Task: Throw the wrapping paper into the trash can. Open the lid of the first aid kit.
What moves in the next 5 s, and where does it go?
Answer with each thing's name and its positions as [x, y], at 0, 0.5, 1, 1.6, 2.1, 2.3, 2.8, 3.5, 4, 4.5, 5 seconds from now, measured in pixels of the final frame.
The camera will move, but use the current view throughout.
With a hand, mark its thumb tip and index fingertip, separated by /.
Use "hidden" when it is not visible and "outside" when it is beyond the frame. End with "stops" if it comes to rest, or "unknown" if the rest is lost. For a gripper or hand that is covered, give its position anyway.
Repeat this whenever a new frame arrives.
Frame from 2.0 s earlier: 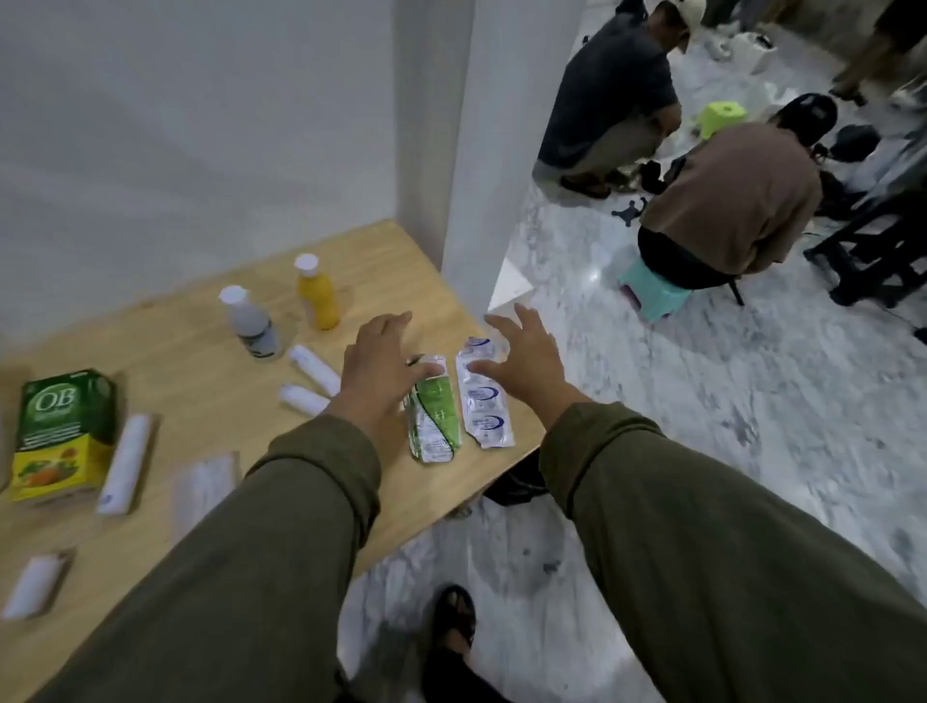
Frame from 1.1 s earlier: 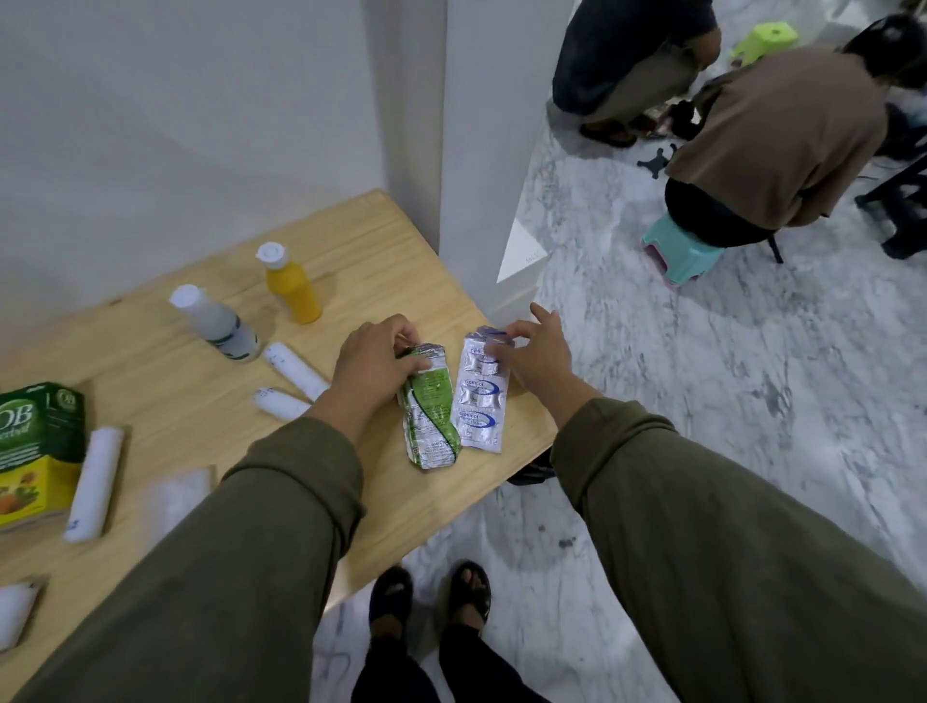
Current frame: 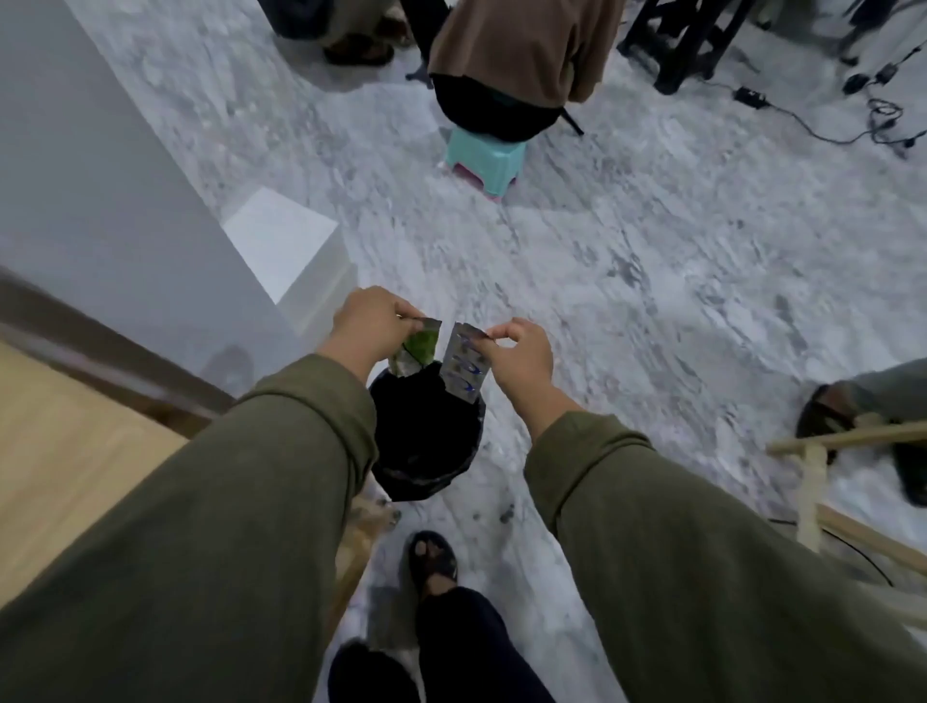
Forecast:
green medicine wrapper: [416, 348] [415, 431] [415, 431] [415, 431] hidden hidden hidden hidden hidden hidden hidden
silver and blue medicine wrapper: [465, 362] [439, 440] [439, 440] [439, 440] hidden hidden hidden hidden hidden hidden hidden
left hand: [428, 322]/[425, 322] [414, 378]/[405, 323] [372, 330]/[346, 234] outside unknown
right hand: [470, 336]/[481, 344] [441, 362]/[465, 338] [421, 297]/[451, 250] outside unknown

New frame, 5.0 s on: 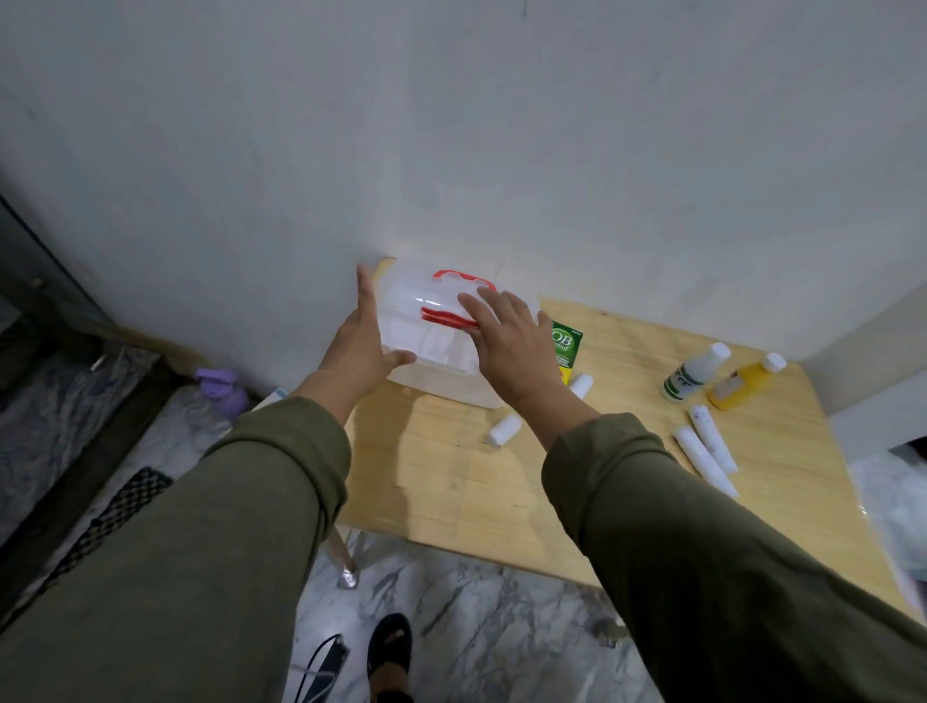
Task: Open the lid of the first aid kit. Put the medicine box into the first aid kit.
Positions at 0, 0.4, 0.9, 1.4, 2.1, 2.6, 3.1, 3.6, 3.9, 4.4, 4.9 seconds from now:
clear first aid kit lid with red handle: [458, 293] [465, 245] [468, 219] [478, 218] stops
green and yellow medicine box: [565, 351] [565, 351] [565, 351] [565, 351] [565, 351] [565, 351] [565, 351] [565, 351] [565, 351] [565, 351] [550, 364]
left hand: [412, 353]/[358, 260] [431, 362]/[385, 288] [424, 328]/[388, 288] [421, 327]/[382, 275] [426, 325]/[391, 258] [480, 334]/[454, 240] [565, 394]/[540, 284] [571, 399]/[544, 324] [573, 386]/[545, 318] [562, 382]/[522, 306] [562, 385]/[523, 306]
right hand: [471, 326]/[465, 291] [498, 238]/[496, 237] [503, 179]/[498, 192] [506, 173]/[515, 173] [493, 202]/[528, 155] [524, 290]/[562, 240] [625, 374]/[668, 319] [609, 382]/[638, 316] [604, 363]/[603, 299] [576, 365]/[543, 318] [574, 357]/[544, 319]

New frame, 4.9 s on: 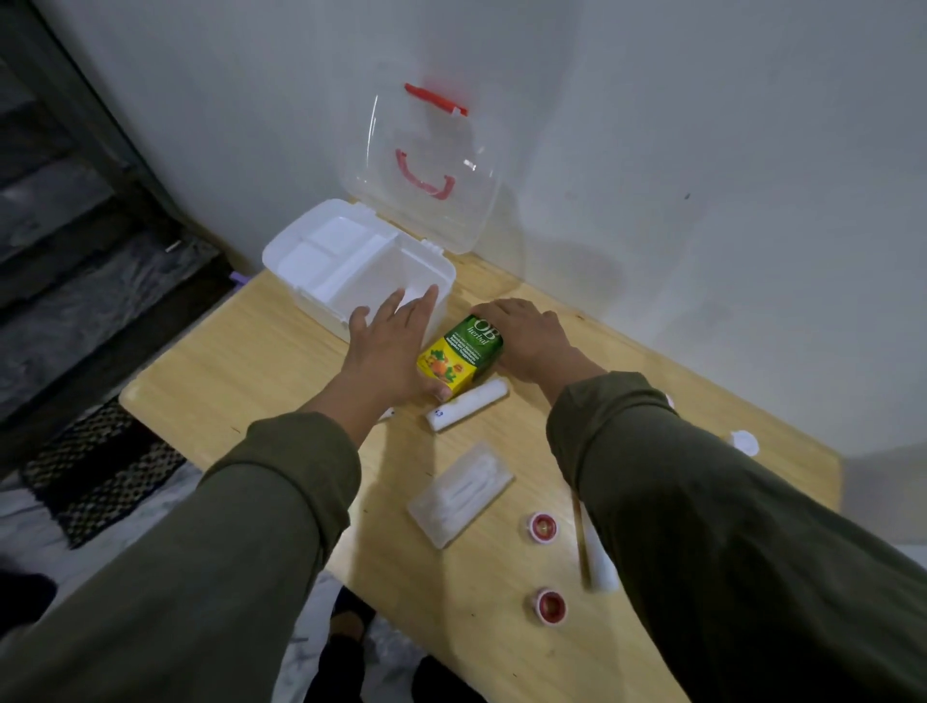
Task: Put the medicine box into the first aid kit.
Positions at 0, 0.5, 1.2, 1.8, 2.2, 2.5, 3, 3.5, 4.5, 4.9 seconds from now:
green and yellow medicine box: [459, 355] [464, 357] [516, 292] [435, 260] [404, 272] [409, 275] [398, 271] [389, 276] [372, 292] [366, 285]
left hand: [453, 383]/[430, 277] [453, 388]/[431, 278] [451, 358]/[417, 246] [339, 306]/[340, 192] [325, 317]/[339, 211] [327, 317]/[339, 215] [329, 318]/[339, 219] [327, 320]/[340, 220] stops
right hand: [498, 356]/[476, 302] [495, 359]/[483, 312] [545, 322]/[549, 255] [438, 290]/[481, 216] [399, 301]/[470, 217] [403, 305]/[462, 206] [390, 288]/[436, 196] [364, 290]/[415, 212] [391, 218]/[430, 213] [357, 206]/[405, 192]

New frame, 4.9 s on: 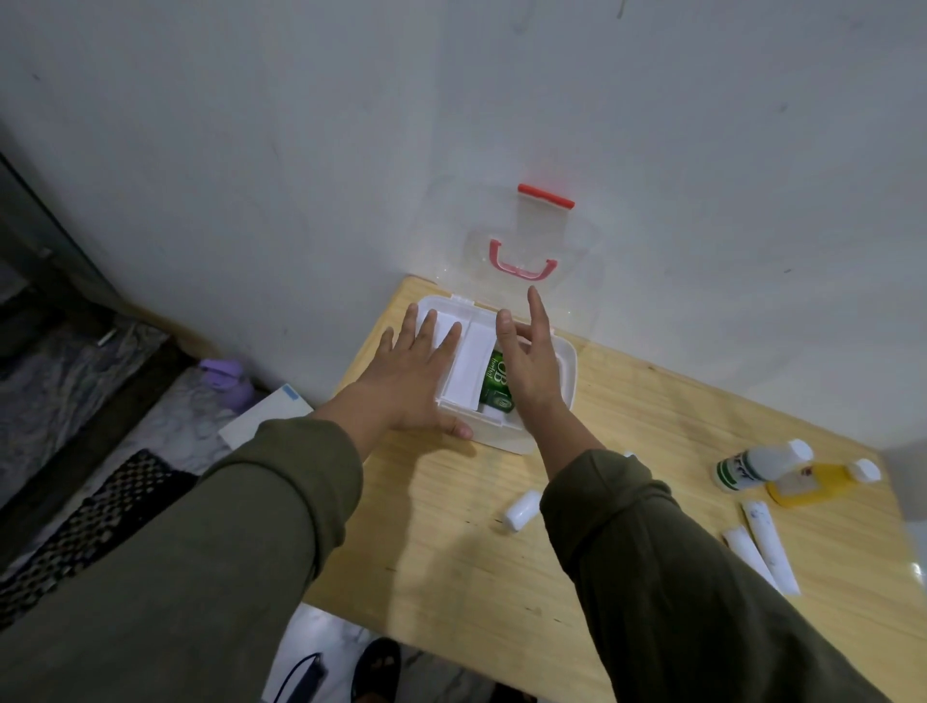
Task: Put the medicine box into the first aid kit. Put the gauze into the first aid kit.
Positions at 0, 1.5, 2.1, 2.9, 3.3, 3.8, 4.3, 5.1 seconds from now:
clear packet of gauze: [633, 576] [633, 576] [633, 576] [620, 566] [658, 516] [579, 389] [527, 388] [509, 401]
left hand: [473, 433]/[456, 321] [638, 559]/[624, 419] [603, 668]/[570, 534] [603, 668]/[568, 532] [608, 601]/[579, 481] [488, 418]/[454, 310] [467, 412]/[431, 302] [469, 415]/[432, 302]
right hand: [500, 309]/[529, 287] [670, 485]/[712, 433] [644, 632]/[634, 532] [646, 597]/[649, 528] [676, 566]/[687, 490] [582, 423]/[617, 340] [522, 413]/[547, 325] [499, 348]/[513, 334]

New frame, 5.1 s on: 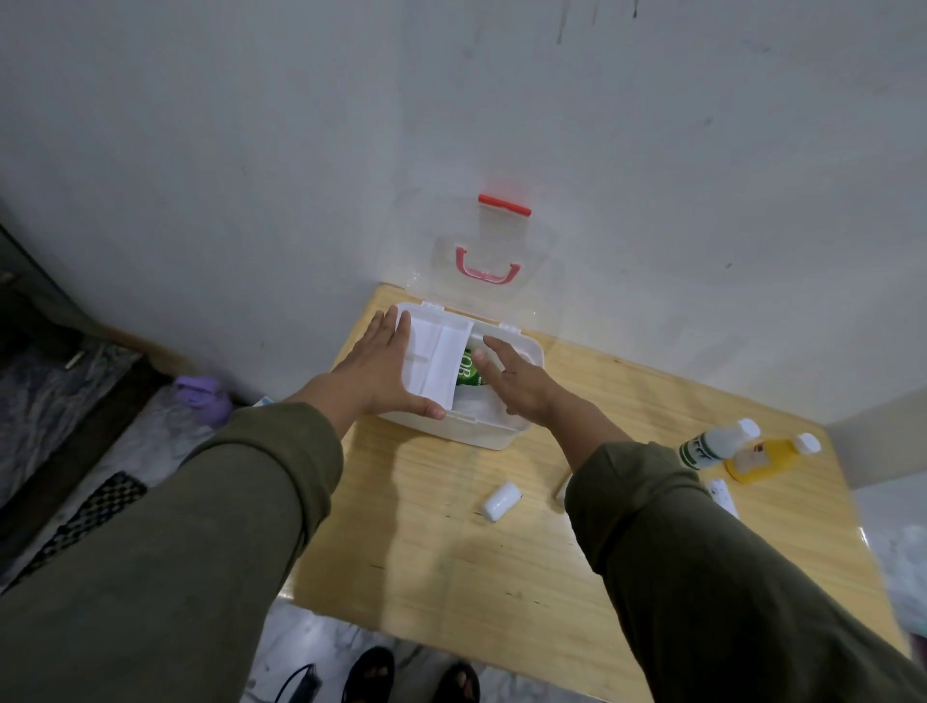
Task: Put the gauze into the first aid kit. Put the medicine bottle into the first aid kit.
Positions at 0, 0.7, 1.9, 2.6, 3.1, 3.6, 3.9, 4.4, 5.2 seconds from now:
left hand: [444, 414]/[403, 309] [445, 415]/[402, 308] [443, 414]/[404, 308] [442, 413]/[405, 305] [532, 397]/[520, 279] [721, 458]/[748, 402] [737, 453]/[764, 407] [740, 440]/[774, 399] [736, 428]/[752, 410]
right hand: [468, 350]/[483, 336] [445, 378]/[450, 339] [442, 353]/[444, 344] [433, 356]/[454, 321] [560, 356]/[595, 295] [787, 472]/[838, 426] [804, 475]/[843, 438] [797, 454]/[809, 424] [788, 444]/[798, 421]

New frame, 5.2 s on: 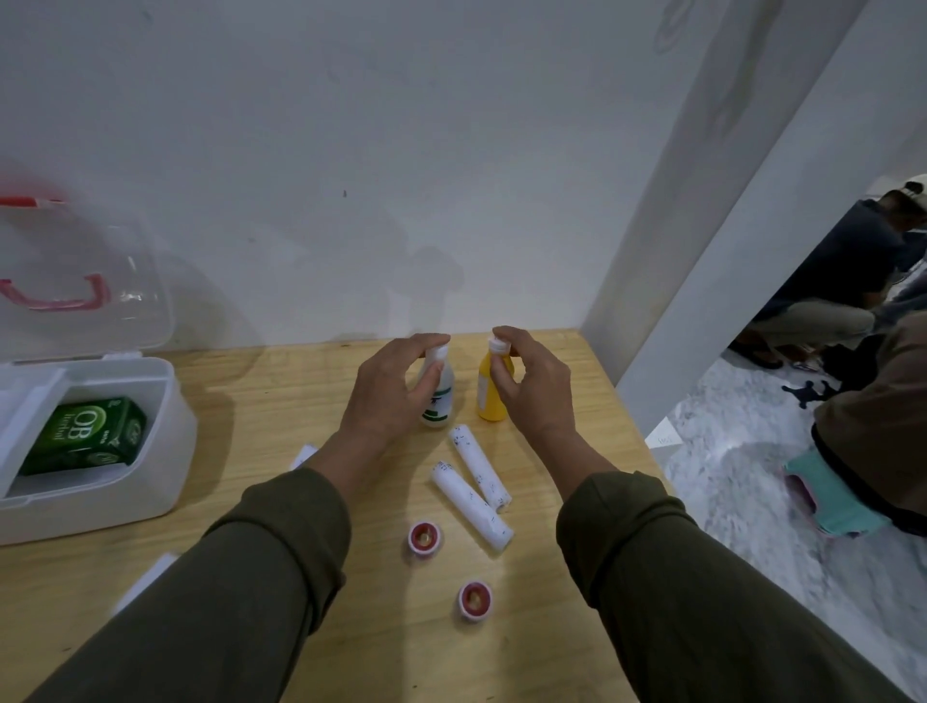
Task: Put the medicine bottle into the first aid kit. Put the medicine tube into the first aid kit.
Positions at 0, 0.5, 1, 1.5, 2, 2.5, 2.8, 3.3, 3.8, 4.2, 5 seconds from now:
white bottle with green label: [436, 387] [355, 334] [28, 290] [56, 353] [99, 393] [118, 404] [119, 401] [120, 384] stops
yellow bottle with white cap: [494, 384] [440, 332] [127, 304] [92, 382] [112, 417] [124, 439] [124, 440] [127, 432] stops
white medicine tube: [472, 506] [472, 506] [472, 506] [472, 506] [472, 506] [472, 506] [472, 506] [472, 506] [472, 506] [472, 506] [444, 491]
white medicine tube: [479, 467] [479, 467] [479, 467] [479, 467] [479, 467] [479, 467] [479, 467] [479, 467] [479, 467] [479, 467] [489, 447]
left hand: [436, 363]/[444, 338] [347, 300]/[353, 276] outside [27, 320]/[46, 295] [78, 367]/[97, 348] [94, 382]/[111, 361] [90, 386]/[113, 353] [68, 346]/[81, 299] [386, 445]/[364, 391] [462, 468]/[424, 440] [445, 460]/[434, 442]
right hand: [496, 358]/[498, 331] [439, 299]/[440, 278] [104, 254]/[121, 227] [75, 345]/[89, 319] [96, 384]/[109, 361] [105, 420]/[119, 367] [109, 426]/[125, 370] [135, 402]/[170, 343] [434, 443]/[441, 386] [468, 453]/[461, 409] [483, 442]/[476, 406]

